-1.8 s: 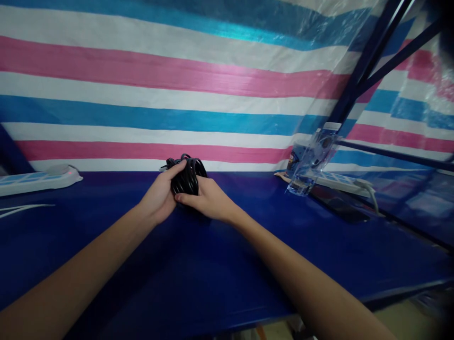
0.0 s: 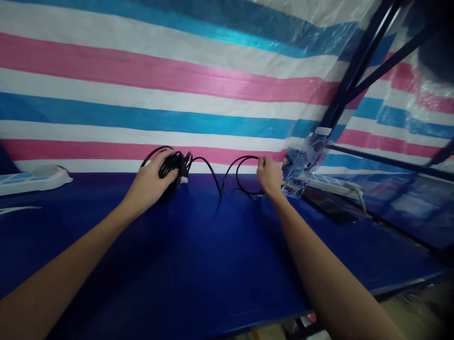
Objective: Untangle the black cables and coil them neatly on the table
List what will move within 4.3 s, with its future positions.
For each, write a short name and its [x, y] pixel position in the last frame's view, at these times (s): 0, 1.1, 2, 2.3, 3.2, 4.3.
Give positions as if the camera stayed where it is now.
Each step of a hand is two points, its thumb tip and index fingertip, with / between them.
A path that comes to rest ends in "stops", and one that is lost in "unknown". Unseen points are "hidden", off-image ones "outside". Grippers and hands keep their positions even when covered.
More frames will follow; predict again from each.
bundle of black cables: [195, 172] [190, 177] [205, 189] [220, 183] [215, 182] [203, 189]
left hand: [177, 169]/[176, 151] [158, 157]/[158, 146] [175, 182]/[173, 184] [149, 170]/[138, 163] [53, 137]/[70, 134] [204, 209]/[193, 193]
right hand: [261, 158]/[257, 162] [243, 159]/[250, 175] [225, 161]/[220, 163] [254, 151]/[258, 136] [281, 158]/[278, 149] [210, 196]/[214, 179]

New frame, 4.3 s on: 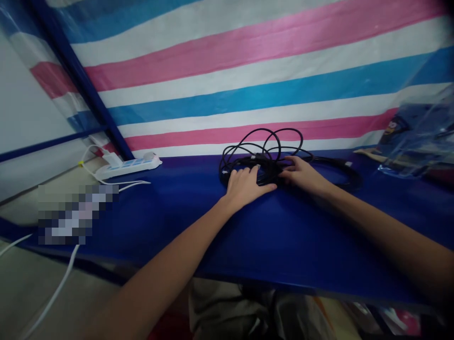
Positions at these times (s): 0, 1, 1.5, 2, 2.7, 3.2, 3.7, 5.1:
bundle of black cables: [273, 167] [276, 171] [271, 172] [283, 177] [278, 171] [280, 175] [280, 175] [307, 167]
black HDMI cable: hidden [254, 156] [171, 150] [310, 43] [201, 141] [260, 121] [230, 166] [207, 171]
left hand: [276, 186]/[259, 171] [242, 143]/[253, 150] unknown
right hand: [279, 174]/[280, 157] [253, 190]/[262, 191] [238, 157]/[234, 144] [333, 34]/[302, 70] [256, 154]/[259, 154] unknown

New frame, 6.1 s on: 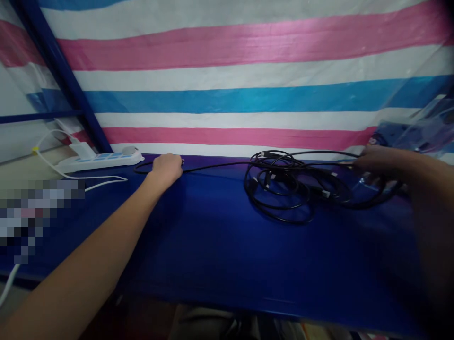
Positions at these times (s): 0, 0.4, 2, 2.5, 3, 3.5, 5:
bundle of black cables: [308, 177] [312, 178] [287, 179] [287, 179] [287, 179] [306, 173] [293, 179]
black HDMI cable: [192, 169] [179, 168] [219, 183] [219, 183] [219, 183] [225, 188] [239, 155]
left hand: [186, 168]/[183, 170] [169, 154]/[163, 157] unknown

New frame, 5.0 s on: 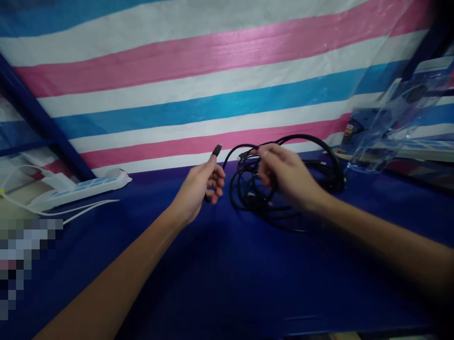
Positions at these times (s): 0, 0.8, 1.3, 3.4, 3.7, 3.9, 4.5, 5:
bundle of black cables: [291, 179] [291, 179] [289, 176] [294, 175] [302, 171] stops
black HDMI cable: [231, 161] [211, 172] [221, 166] [130, 65] [95, 85] [124, 91] [216, 137] [161, 89]
left hand: [220, 157]/[225, 177] [207, 143]/[200, 165] [233, 179]/[246, 187] unknown
right hand: [258, 152]/[253, 156] [224, 207]/[222, 189] [254, 151]/[262, 152] [240, 157]/[253, 160] [238, 150]/[256, 154] [249, 150]/[264, 141] [280, 120]/[259, 113] [261, 102]/[258, 94]

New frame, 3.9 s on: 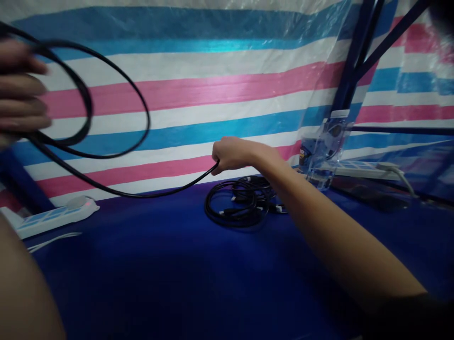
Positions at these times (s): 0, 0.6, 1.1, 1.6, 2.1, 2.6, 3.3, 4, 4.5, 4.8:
black HDMI cable: [96, 123] [192, 162] [137, 122] [208, 155] [205, 147] [214, 137] [200, 147] [207, 221] [203, 216] [208, 218]
right hand: [213, 178]/[226, 170] [235, 155]/[220, 147] [220, 139]/[218, 132] [205, 118]/[186, 100] [206, 124]/[188, 78] [224, 97]/[206, 74] [206, 135]/[214, 154] [212, 203]/[214, 218] [216, 205]/[212, 205] [214, 209]/[219, 214]

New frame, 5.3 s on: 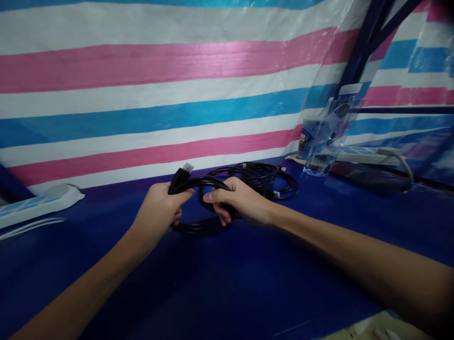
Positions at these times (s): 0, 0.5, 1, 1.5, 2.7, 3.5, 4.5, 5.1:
black HDMI cable: [200, 202] [190, 213] [197, 205] [207, 186] [202, 206] [205, 204] [172, 184] [176, 184]
left hand: [196, 190]/[174, 204] [199, 205]/[162, 227] [199, 195]/[181, 209] [176, 181]/[189, 187] [176, 175]/[169, 208] [178, 177]/[168, 210] [171, 176]/[164, 178] [187, 182]/[182, 171]
right hand: [202, 192]/[223, 207] [201, 185]/[211, 202] [201, 182]/[193, 193] [234, 145]/[239, 163] [200, 200]/[199, 170] [214, 178]/[205, 171] [174, 179]/[181, 173] [194, 165]/[195, 160]

